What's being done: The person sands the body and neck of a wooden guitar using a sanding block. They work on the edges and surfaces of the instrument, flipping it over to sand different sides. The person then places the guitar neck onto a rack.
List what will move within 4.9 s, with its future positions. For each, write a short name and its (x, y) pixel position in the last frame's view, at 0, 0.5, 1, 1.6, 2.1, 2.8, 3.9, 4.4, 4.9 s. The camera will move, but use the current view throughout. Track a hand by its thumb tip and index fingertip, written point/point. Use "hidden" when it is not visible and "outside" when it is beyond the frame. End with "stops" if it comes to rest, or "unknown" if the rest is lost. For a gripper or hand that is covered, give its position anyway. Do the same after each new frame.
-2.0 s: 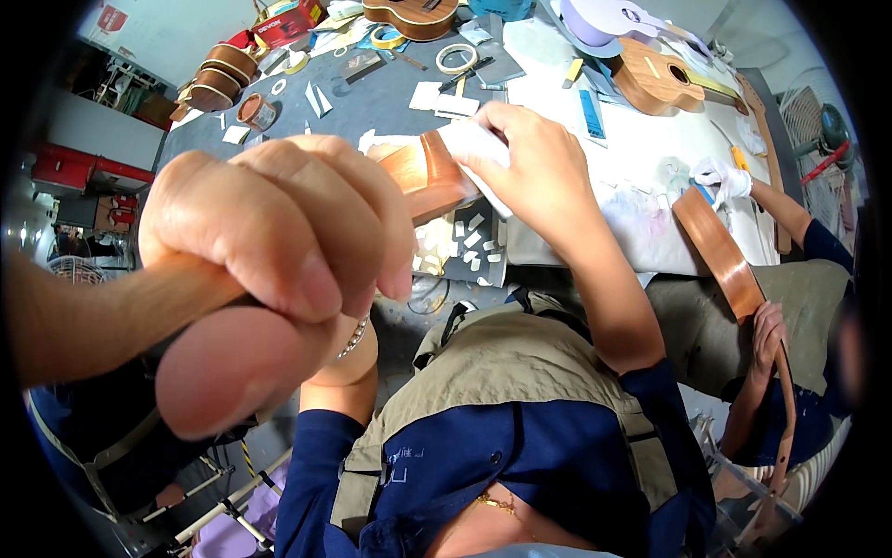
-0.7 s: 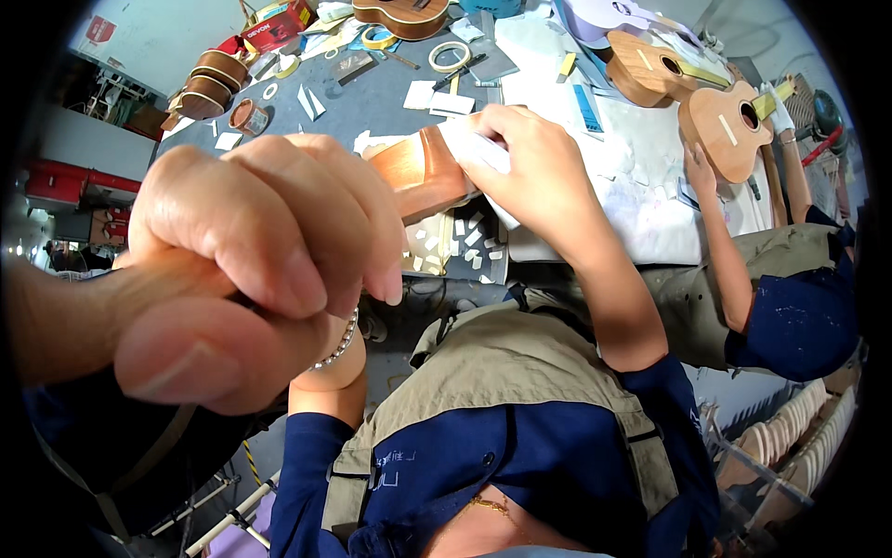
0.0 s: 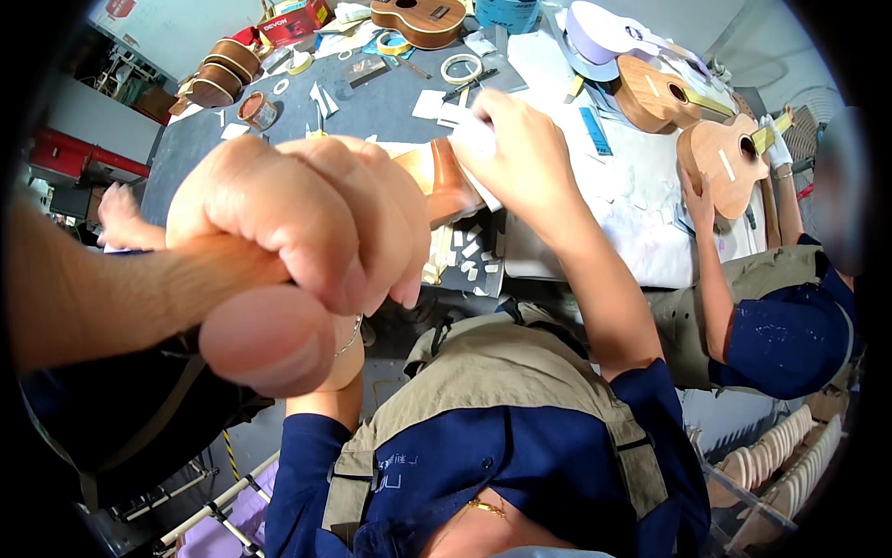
wooden ukulele with taped fretboard: (439, 181) (440, 164) (491, 85) (461, 133) (456, 103) (473, 100) (484, 97) (489, 105) (496, 98)
folded gray sandpaper: (474, 142) (485, 143) (583, 38) (537, 141) (501, 146) (515, 140) stops
left hand: (171, 392)/(335, 271) (150, 334)/(351, 226) (140, 19)/(233, 39) outside outside outside outside outside outside
right hand: (465, 136)/(478, 123) (474, 138)/(485, 122) (559, 27)/(569, 31) (520, 160)/(510, 129) (510, 167)/(489, 135) (525, 154)/(509, 135) (526, 157)/(507, 139) (518, 156)/(500, 136) (527, 152)/(520, 143)

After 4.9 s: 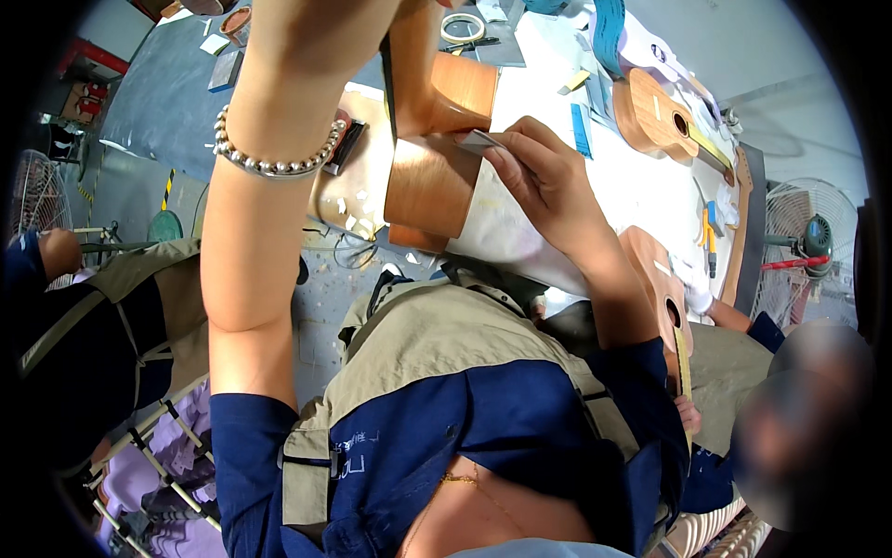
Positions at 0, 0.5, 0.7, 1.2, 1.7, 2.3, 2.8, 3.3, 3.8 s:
wooden ukulele with taped fretboard: (435, 151) (437, 153) (438, 156) (465, 172) (457, 169) (452, 195) (485, 219) (469, 193) (489, 242)
folded gray sandpaper: (479, 139) (491, 148) (490, 146) (493, 156) (494, 164) (492, 166) (485, 174) (492, 163) (497, 264)
right hand: (493, 163)/(490, 148) (495, 166)/(489, 146) (494, 165)/(491, 149) (498, 176)/(491, 154) (498, 180)/(490, 157) (498, 187)/(493, 165) (504, 192)/(496, 169) (497, 184)/(488, 165) (508, 249)/(486, 218)

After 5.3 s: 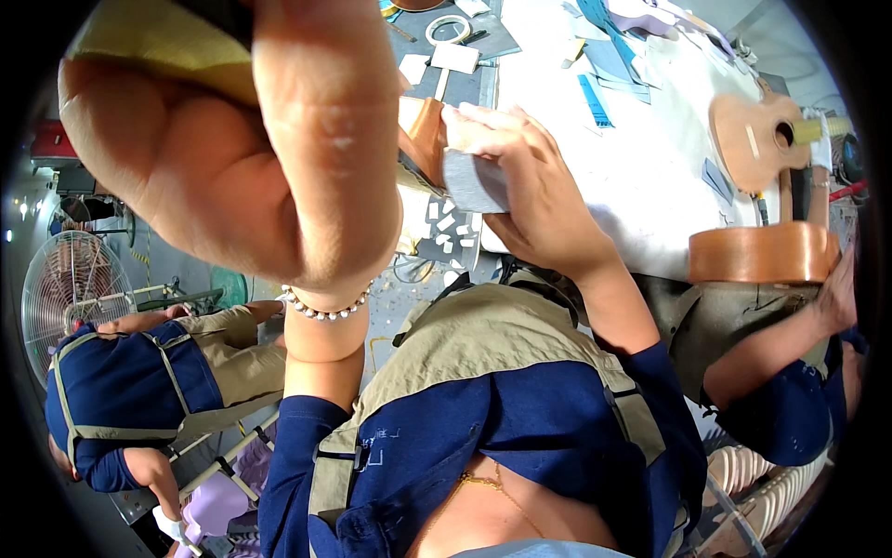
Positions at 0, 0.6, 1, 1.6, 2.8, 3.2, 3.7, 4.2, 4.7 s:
wooden ukulele with taped fretboard: (422, 139) (401, 285) (407, 251) (295, 319) (331, 258) (284, 270) (273, 268) (276, 268) (261, 275)
folded gray sandpaper: (474, 181) (573, 304) (602, 274) (562, 250) (430, 221) (381, 219) (367, 201) (382, 205) (391, 201)
right hand: (482, 204)/(469, 143) (537, 291)/(548, 271) (580, 265)/(591, 237) (540, 248)/(541, 218) (449, 270)/(404, 230) (417, 226)/(390, 214) (410, 214)/(376, 202) (424, 223)/(394, 212) (425, 211)/(399, 198)

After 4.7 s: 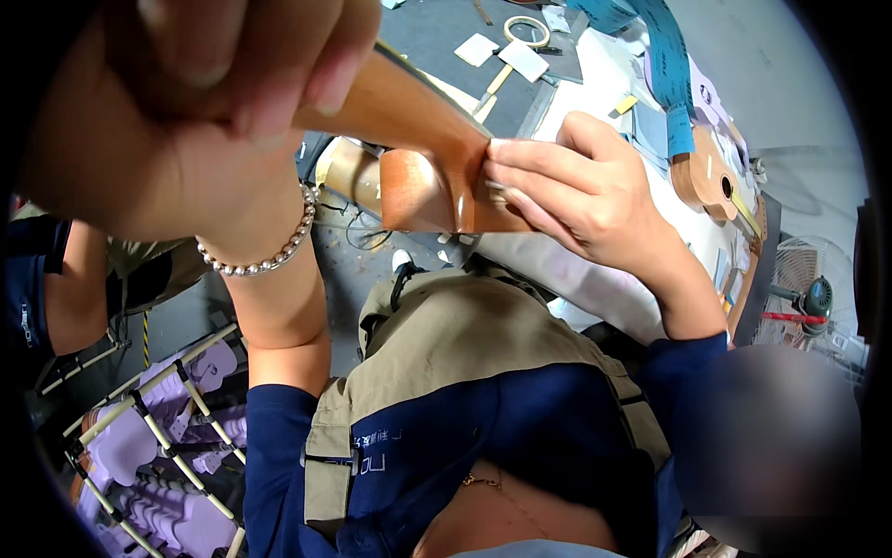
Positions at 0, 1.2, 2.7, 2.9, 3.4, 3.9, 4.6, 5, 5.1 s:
wooden ukulele with taped fretboard: (453, 184) (497, 227) (569, 250) (560, 250) (570, 263) (545, 240) (472, 193) (435, 210) (432, 211)
folded gray sandpaper: (496, 165) (543, 215) (544, 216) (525, 198) (549, 212) (552, 195) (621, 170) (601, 154) (601, 154)
right hand: (526, 192)/(511, 166) (555, 230)/(540, 208) (552, 236)/(547, 211) (544, 236)/(540, 211) (560, 227)/(554, 211) (556, 215)/(552, 195) (616, 173)/(631, 157) (550, 196)/(530, 190) (543, 197)/(525, 193)

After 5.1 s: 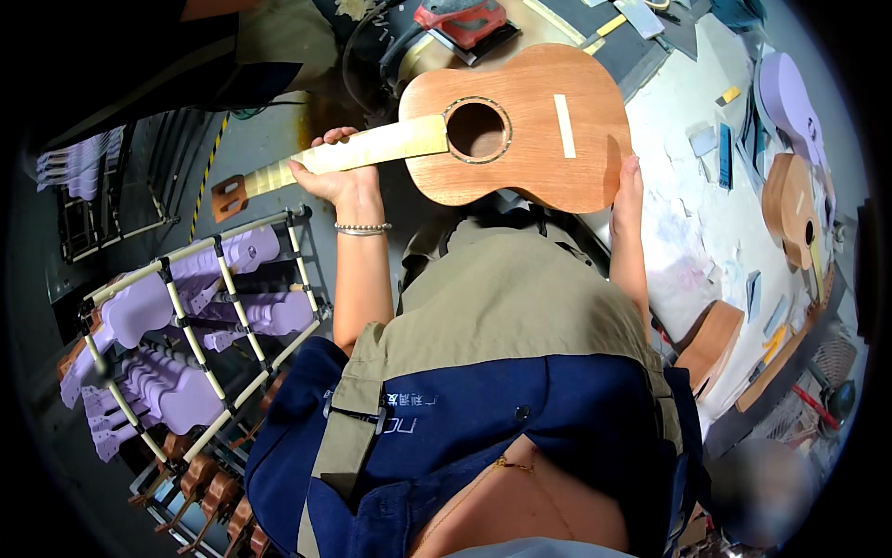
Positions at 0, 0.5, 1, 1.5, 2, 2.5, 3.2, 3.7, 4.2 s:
wooden ukulele with taped fretboard: (510, 130) (494, 128) (516, 124) (531, 139) (567, 150) (563, 142) (568, 144) (555, 138) (546, 138)
blue sanding block: (725, 155) (729, 151) (648, 117) (590, 92) (512, 51) (629, 82) (543, 27) (634, 63) (593, 140)
left hand: (288, 164)/(315, 145) (283, 161)/(317, 147) (260, 137)/(304, 112) (263, 137)/(324, 121) (263, 124)/(347, 113) (305, 126)/(340, 132) (318, 106)/(356, 117) (312, 117)/(343, 127) (302, 127)/(333, 136)
right hand: (631, 155)/(613, 148) (710, 163)/(732, 170) (646, 153)/(650, 136) (574, 138)/(557, 98) (521, 150)/(477, 89) (603, 103)/(611, 62) (517, 111)/(509, 46) (589, 103)/(605, 62) (544, 182)/(561, 134)

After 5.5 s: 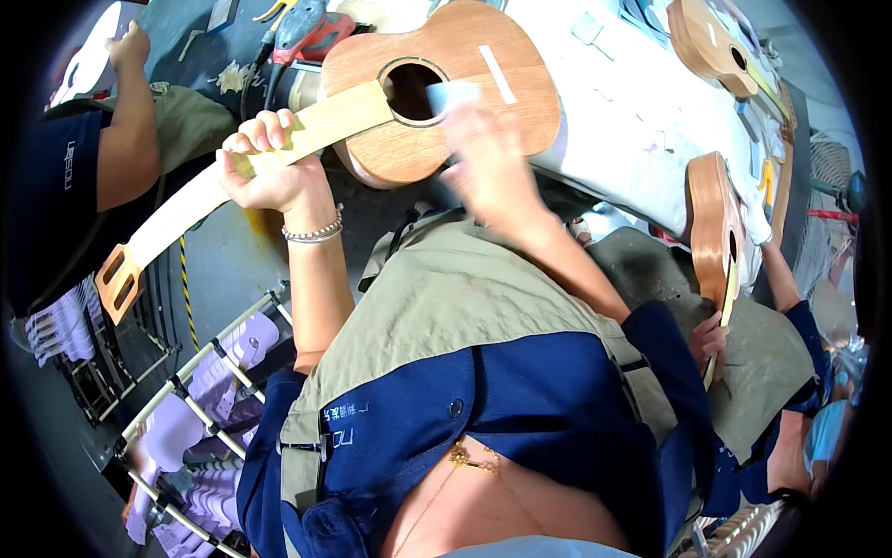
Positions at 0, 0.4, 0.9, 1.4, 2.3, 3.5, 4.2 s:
wooden ukulele with taped fretboard: (435, 95) (427, 98) (434, 98) (432, 97) (427, 86) (442, 97) (522, 41)
blue sanding block: (454, 103) (466, 96) (500, 100) (516, 91) (378, 156) (411, 172) (641, 104)
left hand: (218, 155)/(248, 152) (214, 167)/(243, 161) (218, 159)/(244, 156) (213, 158)/(243, 153) (213, 157)/(244, 153) (221, 177)/(251, 173) (134, 76)/(247, 2)
right hand: (440, 177)/(450, 117) (418, 166)/(445, 99) (479, 153)/(494, 102) (510, 132)/(524, 91) (441, 161)/(390, 155) (449, 214)/(432, 159) (633, 116)/(643, 94)

